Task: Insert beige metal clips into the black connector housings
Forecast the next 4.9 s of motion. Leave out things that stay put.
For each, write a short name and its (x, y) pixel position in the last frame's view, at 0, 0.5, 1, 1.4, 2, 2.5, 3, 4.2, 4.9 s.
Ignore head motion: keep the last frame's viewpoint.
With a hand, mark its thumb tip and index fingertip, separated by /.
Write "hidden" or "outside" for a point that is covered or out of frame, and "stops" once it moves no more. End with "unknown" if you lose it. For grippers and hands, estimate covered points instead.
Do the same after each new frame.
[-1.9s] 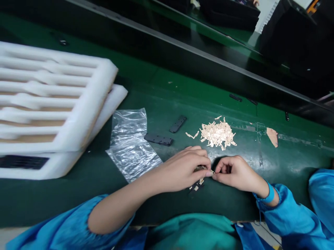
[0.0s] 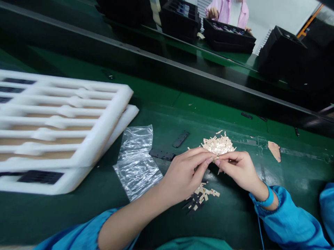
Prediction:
left hand: (208, 159)/(216, 161) (206, 161)/(214, 160) (203, 154)/(207, 155) (212, 162)/(217, 167) (212, 163)/(215, 168) (209, 162)/(211, 166) (207, 162)/(214, 160) (217, 162)/(217, 164) (193, 139)/(188, 139)
right hand: (215, 162)/(212, 166) (217, 162)/(212, 166) (222, 164)/(218, 167) (221, 165)/(219, 169) (220, 164)/(215, 169) (222, 155)/(222, 161) (216, 172)/(218, 174) (217, 163)/(220, 165) (215, 162)/(218, 164)

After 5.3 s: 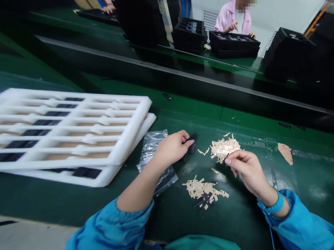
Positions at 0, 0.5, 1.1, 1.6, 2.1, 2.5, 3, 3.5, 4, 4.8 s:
black connector housing: (193, 144) (224, 153) (228, 157) (229, 158) (229, 158) (230, 158) stops
small beige and black clip: (225, 160) (229, 156) stops
left hand: (192, 141)/(188, 142) (222, 165)/(224, 146) (221, 172)/(225, 152) (221, 173)/(225, 153) (221, 174)/(226, 153) (221, 175)/(225, 153) (220, 174)/(224, 152) stops
right hand: (224, 161)/(226, 164) (229, 158)/(231, 159) (230, 159)/(234, 161) (229, 159)/(233, 162) (228, 160)/(232, 160) (228, 160)/(232, 161) (227, 159)/(231, 161) (227, 158)/(231, 162) (227, 160)/(232, 158) (226, 161)/(231, 165)

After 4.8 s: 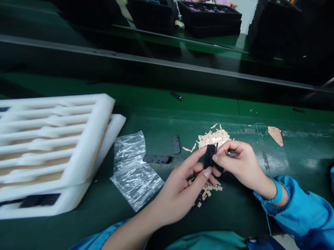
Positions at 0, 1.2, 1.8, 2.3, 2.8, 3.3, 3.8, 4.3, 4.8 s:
black connector housing: (209, 156) (208, 154) (209, 159) (205, 163) (205, 171) (201, 179) (211, 146) (232, 109) (232, 109)
left hand: (208, 170)/(209, 146) (210, 169)/(209, 147) (208, 170)/(214, 147) (203, 171)/(218, 153) (206, 169)/(223, 155) (207, 178)/(226, 172) (206, 152)/(209, 144) (207, 189)/(209, 184) (210, 167)/(210, 176)
right hand: (212, 157)/(219, 160) (210, 164)/(218, 158) (211, 156)/(220, 164) (212, 151)/(225, 159) (220, 153)/(225, 156) (216, 158)/(229, 152) (220, 142)/(224, 138) (222, 187)/(223, 178) (215, 177)/(221, 177)

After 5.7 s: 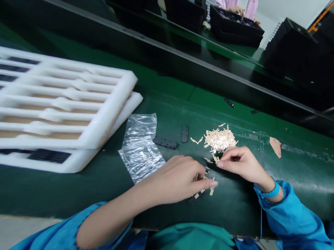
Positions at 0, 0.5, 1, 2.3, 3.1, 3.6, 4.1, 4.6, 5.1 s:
small beige and black clip: (216, 160) (219, 150) (220, 149) (217, 146) (217, 150) (219, 149) (214, 141) (218, 150) (220, 151)
left hand: (217, 181)/(196, 190) (217, 147)/(215, 156) (213, 152)/(221, 153) (215, 148)/(215, 155) (213, 150)/(216, 156) (213, 149)/(218, 147) (213, 145)/(214, 149) (214, 153)/(219, 159) (218, 152)/(220, 153)
right hand: (216, 165)/(221, 168) (218, 157)/(220, 160) (223, 151)/(221, 155) (226, 149)/(225, 151) (224, 148)/(226, 155) (221, 153)/(222, 158) (217, 149)/(217, 144) (217, 151)/(220, 151) (217, 153)/(220, 154)

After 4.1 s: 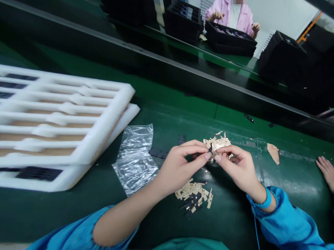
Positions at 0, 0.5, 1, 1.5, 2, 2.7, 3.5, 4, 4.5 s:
black connector housing: (182, 140) (182, 140) (182, 140) (182, 140) (187, 141) (213, 159) stops
small beige and black clip: (211, 151) (215, 160) (217, 161) (215, 160) (217, 159) (219, 156) stops
left hand: (210, 155)/(212, 160) (211, 164)/(217, 169) (216, 163)/(217, 163) (209, 150)/(207, 156) (194, 137)/(188, 136) (210, 165)/(215, 143) (208, 169)/(217, 147) stops
right hand: (215, 159)/(214, 154) (215, 161)/(217, 161) (214, 164)/(217, 165) (213, 163)/(218, 164) (216, 159)/(220, 161) (218, 156)/(220, 157) (218, 157)/(220, 159) stops

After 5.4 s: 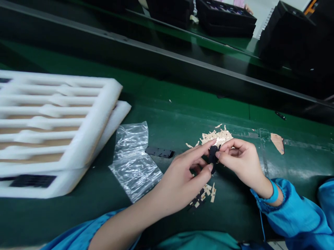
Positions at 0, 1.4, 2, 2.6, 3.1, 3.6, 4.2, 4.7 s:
black connector housing: (213, 157) (211, 158) (211, 154) (214, 156) (213, 160) (214, 163) (217, 171) (216, 170)
left hand: (209, 166)/(217, 141) (211, 167)/(214, 142) (211, 165)/(213, 140) (212, 158)/(218, 143) (214, 159)/(220, 144) (217, 163)/(223, 150) (220, 169)/(227, 162) (218, 168)/(225, 162)
right hand: (216, 155)/(221, 154) (217, 158)/(221, 162) (214, 159)/(219, 160) (215, 155)/(221, 160) (212, 157)/(221, 162) (222, 154)/(229, 153) (221, 151)/(224, 149) (217, 173)/(223, 160)

